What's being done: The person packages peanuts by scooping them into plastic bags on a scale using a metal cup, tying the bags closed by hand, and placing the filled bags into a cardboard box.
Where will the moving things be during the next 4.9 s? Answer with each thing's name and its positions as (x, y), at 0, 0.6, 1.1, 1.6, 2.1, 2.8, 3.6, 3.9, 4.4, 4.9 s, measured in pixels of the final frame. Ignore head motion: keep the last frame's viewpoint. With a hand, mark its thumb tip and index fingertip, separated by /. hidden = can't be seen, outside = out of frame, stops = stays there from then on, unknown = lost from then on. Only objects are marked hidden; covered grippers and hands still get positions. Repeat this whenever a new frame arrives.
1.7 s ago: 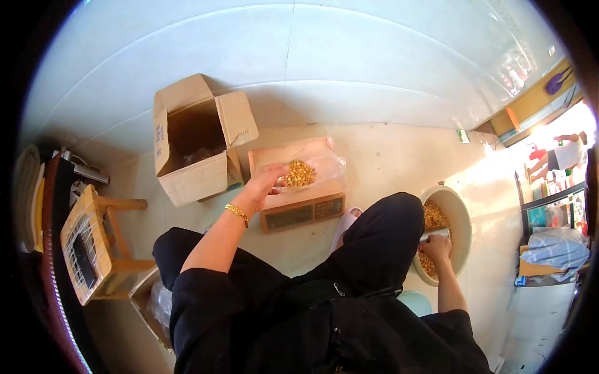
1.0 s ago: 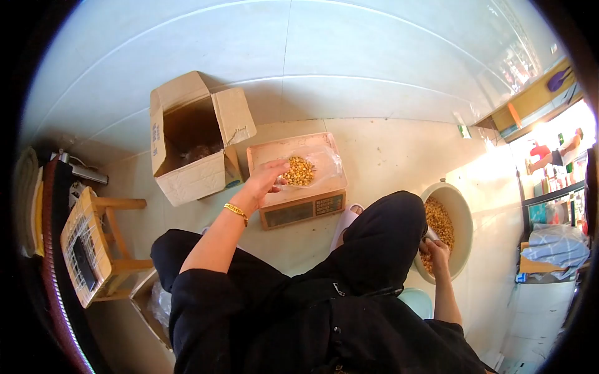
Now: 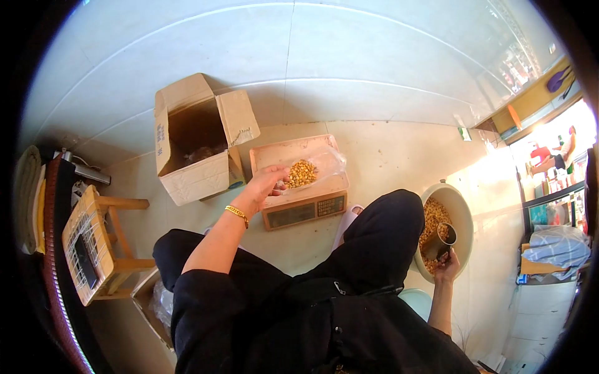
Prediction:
metal cup with black handle: (438, 242) (451, 172) (309, 162) (303, 165) (301, 151) (317, 145) (318, 125) (414, 122) (440, 234) (459, 224)
clear plastic bag of peanuts: (305, 172) (304, 171) (290, 173) (281, 171) (281, 175) (292, 168) (301, 165) stops
left hand: (288, 170)/(290, 170) (289, 165)/(292, 164) (276, 153)/(283, 158) (271, 153)/(281, 158) (276, 155)/(284, 162) (282, 154)/(285, 158) (294, 167)/(290, 171) (289, 168)/(286, 171) (283, 182)/(275, 177) (286, 183)/(277, 174)
right hand: (454, 247)/(450, 253) (474, 190)/(469, 193) (329, 154)/(333, 162) (308, 166)/(314, 165) (303, 170)/(305, 171) (332, 132)/(333, 143) (337, 119)/(337, 130) (442, 130)/(435, 138) (431, 234)/(438, 237) (473, 226)/(470, 237)

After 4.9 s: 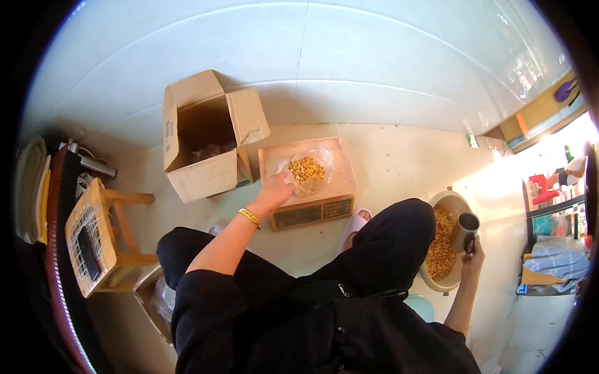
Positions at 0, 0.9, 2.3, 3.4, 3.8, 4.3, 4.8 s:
metal cup with black handle: (464, 233) (323, 130) (330, 135) stops
clear plastic bag of peanuts: (307, 170) (289, 161) stops
left hand: (294, 184)/(286, 175) (303, 220)/(302, 207) (310, 243)/(308, 233) stops
right hand: (477, 235)/(474, 245) (333, 134)/(339, 138) (327, 151)/(337, 148) (326, 152)/(336, 149) stops

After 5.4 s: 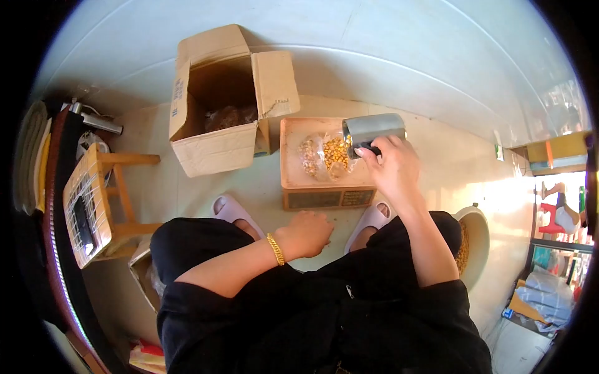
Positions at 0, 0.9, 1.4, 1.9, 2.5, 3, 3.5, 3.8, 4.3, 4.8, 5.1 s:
metal cup with black handle: (373, 133) (372, 134) (368, 135) (367, 138) (366, 138) (365, 139) (419, 146) (484, 203) (448, 263) (459, 265) (459, 265)
left hand: (326, 244)/(325, 232) (325, 243)/(324, 231) (325, 242)/(324, 230) (324, 242)/(323, 229) (321, 238)/(322, 232) (323, 241)/(322, 229) (319, 232)/(316, 222) (316, 231)/(312, 222) (302, 228)/(300, 218) (301, 209)/(299, 198) (334, 181)/(338, 159)
right hand: (365, 152)/(376, 151) (364, 152)/(375, 151) (361, 153)/(372, 152) (360, 153)/(372, 152) (360, 155)/(372, 154) (360, 151)/(372, 150) (441, 145)/(439, 153) (503, 209)/(496, 219) (448, 262)/(451, 266) (472, 235)/(473, 236) (384, 169)/(384, 158)

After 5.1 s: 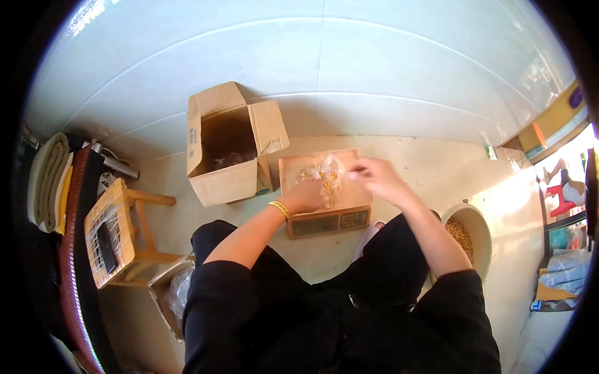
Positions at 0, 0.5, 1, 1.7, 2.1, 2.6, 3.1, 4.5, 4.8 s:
clear plastic bag of peanuts: (320, 178) (319, 180) (320, 180) (318, 201) (322, 198) (323, 202) (323, 191) stops
left hand: (323, 198)/(325, 181) (314, 179)/(313, 173) (294, 184)/(298, 178) (320, 171)/(324, 165) (318, 171)/(321, 164) (315, 189)/(319, 185) (314, 196)/(314, 196) (326, 172)/(328, 172) (326, 171)/(331, 170)
right hand: (355, 176)/(356, 169) (324, 180)/(330, 179) (342, 167)/(342, 173) (312, 185)/(308, 183) (321, 181)/(323, 189) (323, 194)/(326, 196) (328, 205)/(325, 205) (335, 171)/(333, 169) (334, 178)/(334, 168)

